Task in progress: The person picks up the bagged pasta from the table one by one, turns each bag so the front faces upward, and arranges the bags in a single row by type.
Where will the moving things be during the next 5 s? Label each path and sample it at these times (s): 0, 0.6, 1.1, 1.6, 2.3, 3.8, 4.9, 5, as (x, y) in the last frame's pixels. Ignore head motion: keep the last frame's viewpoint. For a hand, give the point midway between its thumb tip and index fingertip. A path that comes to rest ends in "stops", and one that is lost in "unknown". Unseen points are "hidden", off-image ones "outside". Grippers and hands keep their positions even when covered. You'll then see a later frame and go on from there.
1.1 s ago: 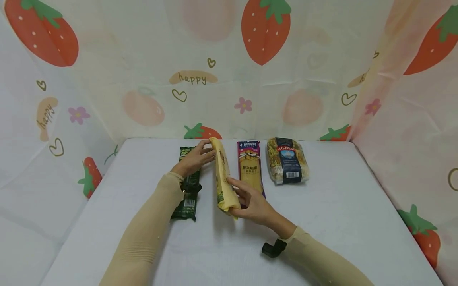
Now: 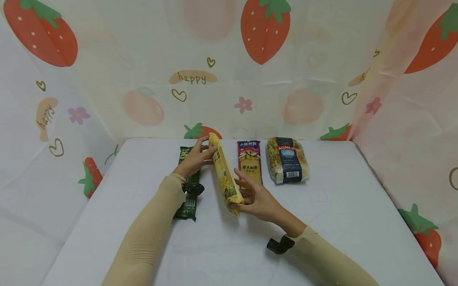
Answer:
right hand: (231, 184) (231, 181) (232, 179) (230, 181) (228, 184) (223, 182) (220, 184) (219, 184)

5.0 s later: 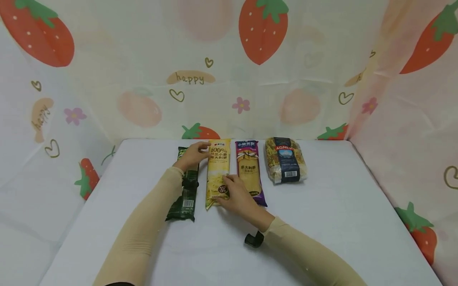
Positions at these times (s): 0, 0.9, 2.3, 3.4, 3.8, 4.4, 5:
left hand: (210, 148) (186, 146) (188, 152) (188, 152) (188, 151) (184, 150) (188, 145)
right hand: (217, 184) (195, 192) (185, 198) (185, 199) (185, 201) (185, 199) (190, 196)

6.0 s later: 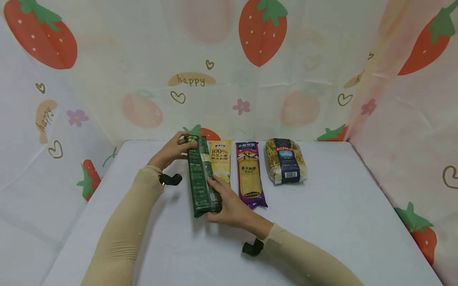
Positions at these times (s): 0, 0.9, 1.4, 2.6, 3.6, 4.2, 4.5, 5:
green spaghetti bag with red label: (202, 175) (209, 168) (210, 166) (212, 166) (207, 169) (199, 170) (195, 170) (191, 169)
right hand: (205, 192) (215, 183) (218, 180) (223, 179) (217, 181) (208, 185) (203, 184) (197, 183)

